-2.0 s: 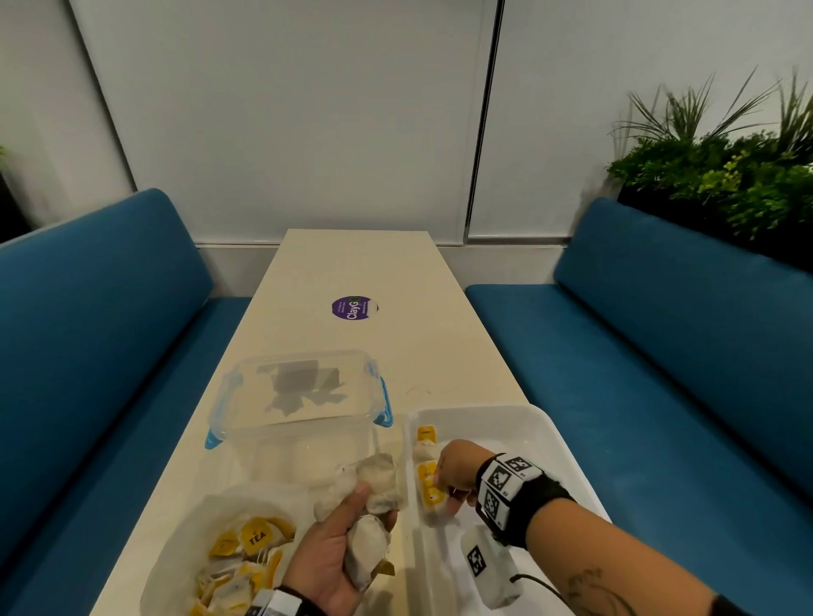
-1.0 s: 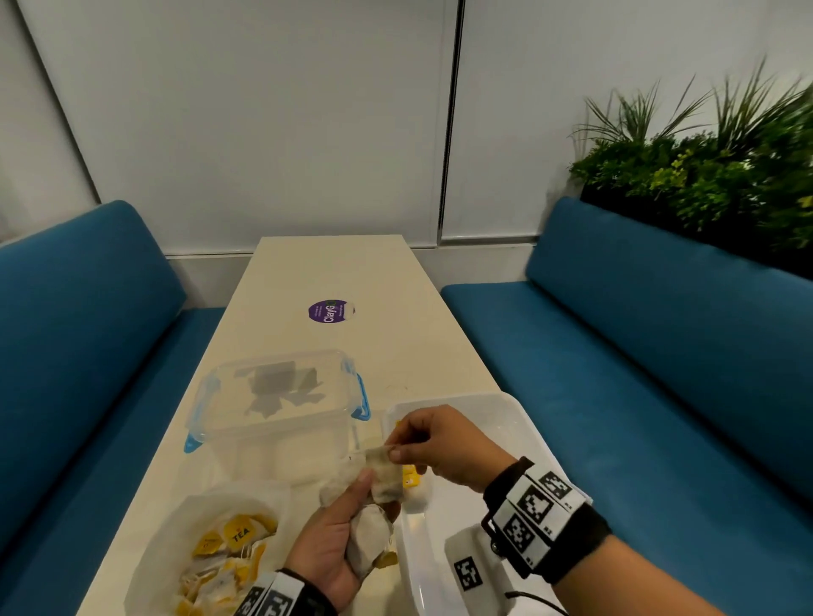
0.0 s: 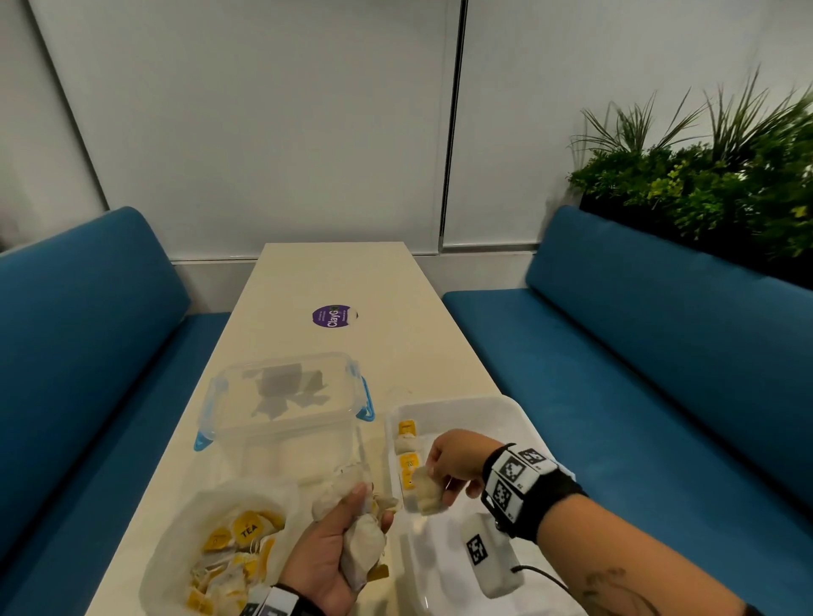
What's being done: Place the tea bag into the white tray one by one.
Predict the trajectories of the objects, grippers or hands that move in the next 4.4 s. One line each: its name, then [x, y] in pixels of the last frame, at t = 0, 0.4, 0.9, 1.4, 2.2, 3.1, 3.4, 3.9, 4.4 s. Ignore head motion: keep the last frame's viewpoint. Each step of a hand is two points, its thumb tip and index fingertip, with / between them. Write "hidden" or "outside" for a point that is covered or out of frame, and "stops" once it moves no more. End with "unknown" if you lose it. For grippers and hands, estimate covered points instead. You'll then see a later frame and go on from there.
bunch of tea bags: [354, 518] [351, 523] [360, 510] [361, 507] [360, 518] [344, 522] [345, 511] [348, 489] [350, 500]
tea bag with yellow tag: [427, 490] [415, 505] hidden hidden hidden hidden hidden hidden hidden
tea bag with yellow tag: hidden hidden [383, 491] [409, 480] [398, 501] [423, 521] stops
left hand: [370, 483]/[381, 485] [366, 484]/[375, 480] [372, 466]/[388, 467] [374, 472]/[389, 458] [377, 485]/[382, 467] [361, 485]/[372, 489] unknown
right hand: [436, 473]/[429, 480] [425, 493]/[430, 497] [384, 481]/[399, 481] [419, 454]/[428, 455] [410, 475]/[402, 474] [430, 509]/[427, 516] [424, 491]/[423, 485] [407, 529]/[379, 495] [407, 478]/[412, 483]

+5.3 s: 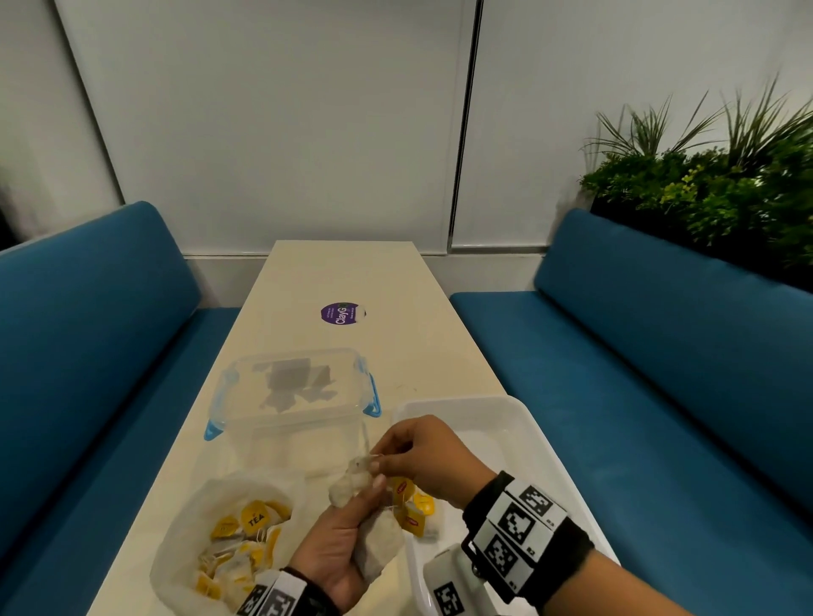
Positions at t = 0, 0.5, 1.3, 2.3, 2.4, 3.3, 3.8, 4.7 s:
bunch of tea bags: [371, 518] [365, 511] [371, 510] [371, 513] [370, 514] [368, 515] [369, 528] [346, 480]
tea bag with yellow tag: [362, 470] [380, 422] [405, 391] [403, 489] [406, 488] [404, 482] [406, 473] [410, 453]
left hand: [392, 473]/[406, 461] [358, 458]/[380, 464] [400, 482]/[403, 475] [375, 457]/[404, 474] [371, 456]/[404, 481] [360, 458]/[403, 470] [346, 447]/[390, 451] [344, 448]/[361, 448]
right hand: [368, 462]/[368, 459] [392, 397]/[386, 405] [426, 370]/[421, 382] [381, 463]/[392, 475] [387, 458]/[396, 470] [389, 458]/[395, 464] [352, 482]/[345, 482] [404, 444]/[408, 446]

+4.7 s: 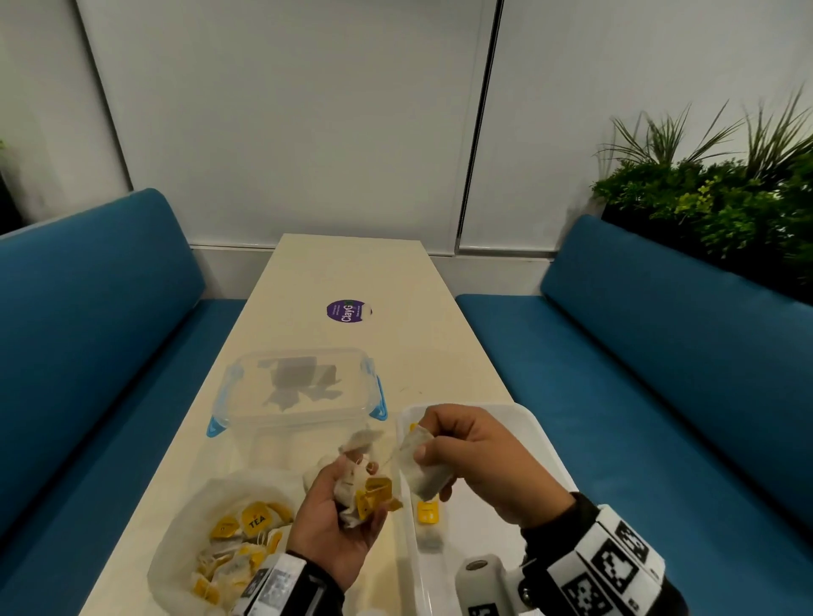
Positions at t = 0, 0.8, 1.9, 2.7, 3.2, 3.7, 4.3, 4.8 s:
bunch of tea bags: [352, 486] [336, 479] [380, 478] [372, 474] [376, 476] [345, 485] [347, 485] [343, 474]
tea bag with yellow tag: [423, 465] [425, 425] [430, 402] [447, 446] [426, 496] [449, 531] [429, 536] [430, 541]
tea bag with yellow tag: hidden hidden [356, 575] [358, 577] [368, 591] stops
left hand: [351, 453]/[368, 453] [362, 456]/[362, 454] [424, 490]/[430, 470] [409, 481]/[407, 475] [420, 479]/[414, 483] [382, 480]/[377, 480] [388, 479]/[385, 479] [382, 462]/[382, 469]
right hand: [418, 455]/[421, 458] [425, 409]/[430, 425] [429, 385]/[432, 396] [441, 435]/[444, 434] [411, 475]/[416, 477] [452, 503]/[441, 508] [442, 531]/[446, 523] [361, 577]/[387, 545]

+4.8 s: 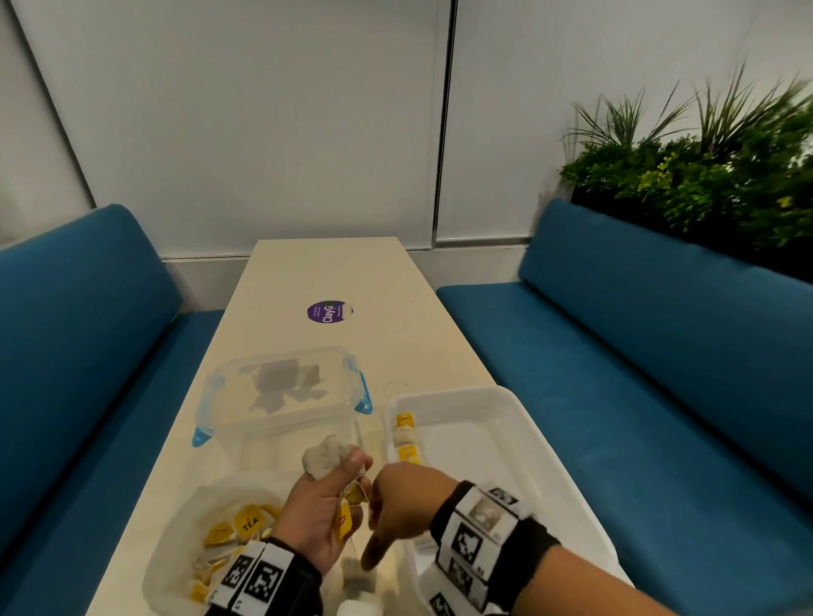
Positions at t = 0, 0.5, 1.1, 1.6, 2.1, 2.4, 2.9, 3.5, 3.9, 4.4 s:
bunch of tea bags: [330, 467] [299, 470] [327, 483] [320, 477] [319, 464] [320, 462] [310, 462] [294, 462] [298, 460] [301, 456]
tea bag with yellow tag: [358, 575] [367, 497] [398, 431] [431, 410] [402, 481] [389, 500] [396, 466] [406, 436] [414, 412] [406, 474]
left hand: [367, 451]/[368, 459] [323, 427]/[320, 437] [341, 448]/[348, 459] [361, 460]/[354, 462] [365, 456]/[346, 451] [368, 459]/[351, 449] [354, 462]/[347, 455] [335, 455]/[327, 449] [336, 453]/[329, 445] [342, 444]/[331, 441]
right hand: [355, 563]/[380, 532] [372, 499]/[377, 502] [408, 424]/[416, 433] [442, 394]/[446, 406] [413, 472]/[388, 481] [374, 473]/[381, 491] [393, 440]/[388, 456] [406, 437]/[398, 430] [419, 410]/[413, 403] [375, 443]/[375, 454]

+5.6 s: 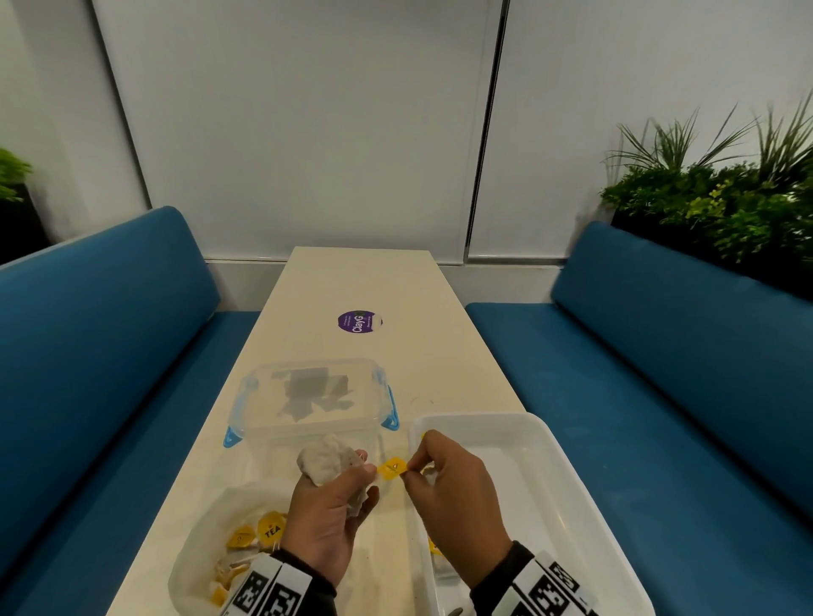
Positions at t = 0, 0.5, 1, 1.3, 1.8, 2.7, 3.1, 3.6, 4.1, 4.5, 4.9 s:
bunch of tea bags: [329, 464] [334, 464] [332, 466] [341, 467] [330, 469] [305, 472] [318, 473] [323, 468] [316, 486] [352, 481] [341, 487]
tea bag with yellow tag: hidden hidden [414, 514] [411, 514] [410, 515] [425, 500] [436, 502] [420, 509] [401, 517] [383, 482] hidden
tea bag with yellow tag: hidden hidden hidden hidden hidden hidden hidden hidden [356, 499] [363, 424] [375, 406]
left hand: [374, 463]/[362, 449] [378, 464]/[364, 446] [375, 477]/[366, 455] [415, 491]/[389, 468] [374, 477]/[359, 474] [346, 466]/[334, 460] [352, 462]/[348, 458] [341, 443]/[367, 451] [326, 458]/[347, 464] [349, 448]/[388, 453] [343, 444]/[370, 458]
right hand: [400, 461]/[407, 470] [392, 463]/[403, 476] [373, 461]/[375, 475] [363, 468]/[374, 468] [379, 471]/[376, 475] [402, 458]/[410, 471] [410, 450]/[416, 455] [354, 515]/[355, 477] [364, 478]/[365, 481] [373, 412]/[364, 421] [394, 395]/[386, 408]

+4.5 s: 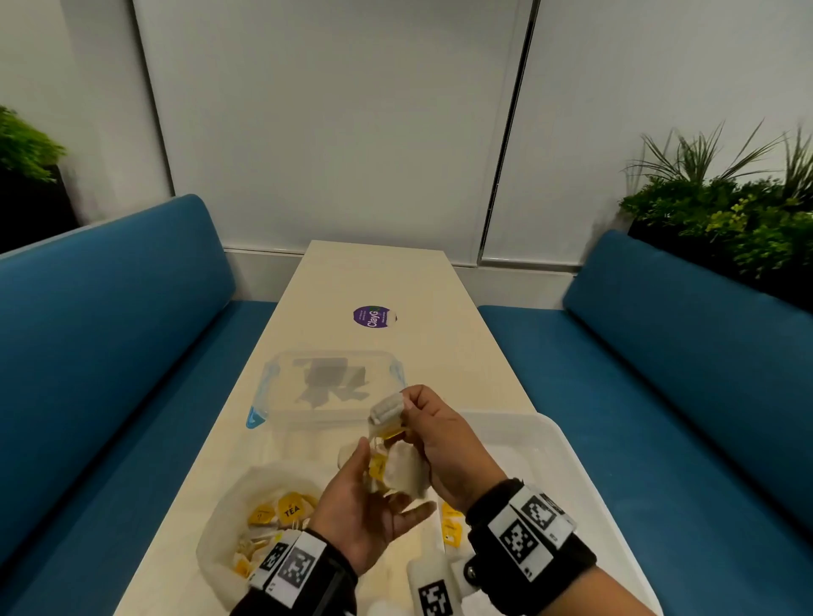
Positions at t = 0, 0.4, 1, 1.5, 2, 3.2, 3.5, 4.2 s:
bunch of tea bags: [375, 466] [363, 471] [368, 454] [386, 464] [357, 480] [390, 480] [395, 486] [393, 486]
tea bag with yellow tag: [387, 411] [400, 395] [428, 426] [406, 436] [436, 386] [414, 439] [429, 446] [443, 429]
left hand: [372, 435]/[409, 442] [367, 430]/[391, 446] [377, 433]/[381, 433] [400, 433]/[409, 441] [380, 457]/[374, 463] [397, 434]/[391, 457] [403, 440]/[406, 476] [406, 444]/[399, 459]
right hand: [398, 401]/[389, 409] [419, 385]/[412, 397] [435, 428]/[434, 404] [393, 433]/[395, 438] [451, 372]/[443, 379] [400, 446]/[402, 412] [427, 432]/[435, 434] [441, 407]/[435, 413]

